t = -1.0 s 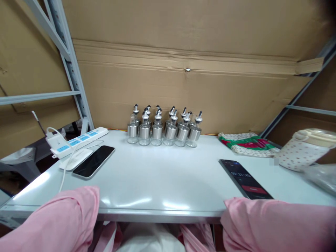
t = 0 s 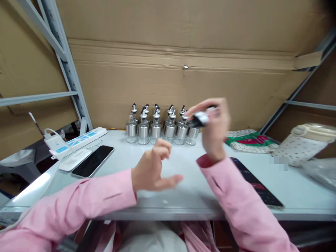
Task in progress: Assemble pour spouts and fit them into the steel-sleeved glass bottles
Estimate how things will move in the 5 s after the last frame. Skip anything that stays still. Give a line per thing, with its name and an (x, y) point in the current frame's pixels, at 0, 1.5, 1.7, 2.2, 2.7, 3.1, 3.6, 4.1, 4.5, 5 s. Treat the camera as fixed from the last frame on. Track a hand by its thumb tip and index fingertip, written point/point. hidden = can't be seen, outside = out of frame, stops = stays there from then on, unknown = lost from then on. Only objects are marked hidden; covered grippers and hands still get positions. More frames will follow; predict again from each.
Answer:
silver pour spout: (202, 117) (161, 157) (162, 157) (162, 156) (161, 154) (162, 153) (163, 154) (162, 156) (162, 154) (160, 153)
black spout lever: (211, 110) (166, 142) (169, 144) (169, 151) stops
small black spout cap: hidden (163, 153) (163, 153) (165, 150) (166, 150) (167, 146) (168, 148) (172, 155) (175, 161) (175, 162)
black rubber stopper: (193, 122) hidden hidden (157, 161) (157, 156) (158, 154) (159, 155) (159, 156) (159, 155) (157, 149)
left hand: (173, 168)/(165, 151) (166, 165)/(162, 163) (162, 163)/(163, 156) (160, 162)/(161, 158) (160, 159)/(158, 154) (161, 158)/(160, 154) (163, 159)/(160, 155) (160, 158)/(164, 153) (159, 157)/(164, 152) (158, 155)/(163, 145)
right hand: (191, 117)/(186, 115) (162, 144)/(168, 155) (166, 146)/(173, 152) (175, 152)/(175, 151) (174, 151)/(171, 150) (168, 147)/(167, 148) (168, 149)/(170, 152) (171, 156)/(175, 159) (176, 162)/(175, 163) (171, 155)/(172, 156)

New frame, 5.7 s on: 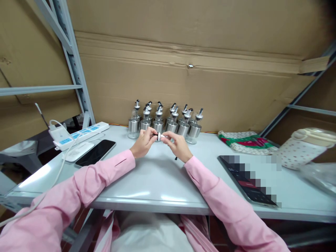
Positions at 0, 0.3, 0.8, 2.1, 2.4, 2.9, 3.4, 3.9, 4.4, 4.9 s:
silver pour spout: (160, 137) (159, 137) (159, 137) (157, 138) (150, 159) stops
black rubber stopper: (156, 137) (155, 137) (155, 137) (150, 147) stops
steel-sleeved glass bottle: (145, 126) (145, 126) (145, 126) (145, 126) (145, 126) (145, 126) (145, 130) (157, 132) (167, 165) (170, 168)
silver pour spout: (146, 112) (146, 112) (146, 112) (146, 112) (146, 112) (146, 112) (147, 111) (157, 107) (172, 138) (173, 139)
black spout lever: hidden hidden hidden hidden hidden hidden hidden (157, 99) (173, 131) (174, 132)
small black spout cap: hidden hidden hidden hidden hidden hidden hidden (160, 97) (177, 129) (179, 130)
left hand: (155, 136)/(156, 134) (158, 133)/(154, 135) (159, 131)/(150, 131) (150, 147)/(152, 147) (150, 146)/(150, 144) (151, 141)/(151, 138) (149, 115)/(146, 106) (163, 115)/(156, 106) (176, 146)/(173, 133) (177, 146)/(180, 142)
right hand: (161, 137)/(161, 139) (163, 139)/(162, 137) (163, 138)/(162, 136) (164, 138)/(159, 137) (156, 156)/(153, 157) (156, 155)/(152, 157) (163, 140)/(160, 142) (184, 124)/(179, 121) (180, 134)/(170, 129) (175, 137)/(167, 140)

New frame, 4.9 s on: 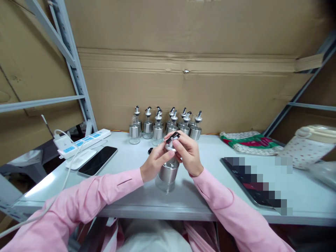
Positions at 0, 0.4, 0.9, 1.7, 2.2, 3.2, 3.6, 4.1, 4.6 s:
steel-sleeved glass bottle: (168, 173) (168, 174) (168, 176) (168, 162) (144, 137) (146, 137) stops
silver pour spout: (172, 143) (172, 144) (174, 144) (192, 129) (188, 128) (181, 131) (178, 132) (172, 138) (164, 146)
black spout lever: (173, 137) (174, 138) (177, 136) hidden hidden hidden hidden (178, 135) (166, 140)
black rubber stopper: hidden hidden hidden (192, 133) (186, 131) (180, 134) (178, 135) (169, 140) (162, 151)
left hand: (176, 151)/(180, 147) (174, 150)/(179, 146) (175, 150)/(178, 148) (173, 134)/(176, 131) (147, 119)/(147, 117) (147, 134)/(152, 120) (154, 142)/(153, 126) (161, 152)/(160, 144) (164, 153)/(160, 156)
right hand: (174, 141)/(167, 145) (175, 141)/(164, 142) (179, 138)/(168, 141) (194, 121)/(188, 128) (191, 127)/(188, 127) (183, 131)/(180, 130) (180, 131)/(177, 131) (173, 138)/(174, 133) (166, 146)/(164, 138)

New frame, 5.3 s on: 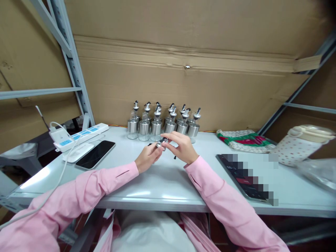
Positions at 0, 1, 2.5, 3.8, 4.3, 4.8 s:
silver pour spout: (161, 144) (160, 148) (164, 154) stops
black spout lever: (164, 140) (168, 146) (177, 148) hidden (172, 148) (172, 148)
left hand: (163, 146)/(160, 153) (163, 149)/(160, 156) (164, 152)/(163, 161) (164, 152)/(164, 161) (164, 151)/(162, 162) (163, 148)/(163, 164)
right hand: (163, 143)/(160, 138) (161, 147)/(164, 146) (181, 147)/(178, 146) (172, 148)/(170, 147) (173, 145)/(169, 148) (168, 147)/(168, 148)

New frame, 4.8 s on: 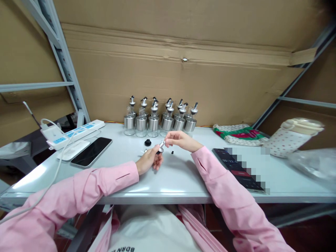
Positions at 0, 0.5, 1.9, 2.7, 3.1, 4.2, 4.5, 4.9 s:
silver pour spout: (161, 147) (161, 147) (161, 148) (162, 147) (162, 147) (164, 138) (158, 134) (152, 132)
small black spout cap: (165, 140) (164, 140) (173, 149) (171, 152) stops
black rubber stopper: (159, 152) (160, 152) (159, 153) (160, 153) (160, 152) (159, 138) (154, 134) (153, 134)
left hand: (160, 143)/(160, 159) (162, 144)/(163, 156) (162, 145)/(161, 158) (162, 145)/(161, 156) (161, 144)/(162, 157) (164, 143)/(155, 144) (156, 137)/(154, 136) (149, 126)/(149, 136)
right hand: (165, 141)/(165, 143) (164, 139)/(167, 144) (175, 152)/(175, 148) (171, 156)/(172, 154) (168, 142)/(167, 144) (165, 130)/(175, 141) (162, 133)/(161, 138) (154, 135)/(154, 133)

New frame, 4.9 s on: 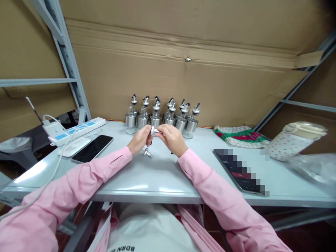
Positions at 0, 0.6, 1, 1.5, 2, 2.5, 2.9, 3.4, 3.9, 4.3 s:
silver pour spout: (154, 131) (152, 136) (156, 133) (161, 132) (165, 125) (156, 134) (151, 149) (150, 151) stops
black rubber stopper: (155, 134) (154, 134) (153, 133) (155, 132) (143, 137) stops
left hand: (151, 125)/(150, 136) (150, 129)/(146, 139) (157, 124)/(153, 137) (154, 134)/(152, 132) (138, 135)/(145, 134) (142, 136)/(148, 133) (152, 157)/(156, 142) (150, 157)/(153, 150) (165, 193)/(176, 170) (167, 196)/(175, 171)
right hand: (155, 135)/(156, 133) (155, 139)/(154, 134) (157, 134)/(162, 134) (161, 127)/(170, 137) (168, 126)/(167, 127) (160, 138)/(163, 137) (155, 151)/(157, 150) (156, 145)/(154, 146) (164, 122)/(163, 117) (152, 110)/(155, 105)

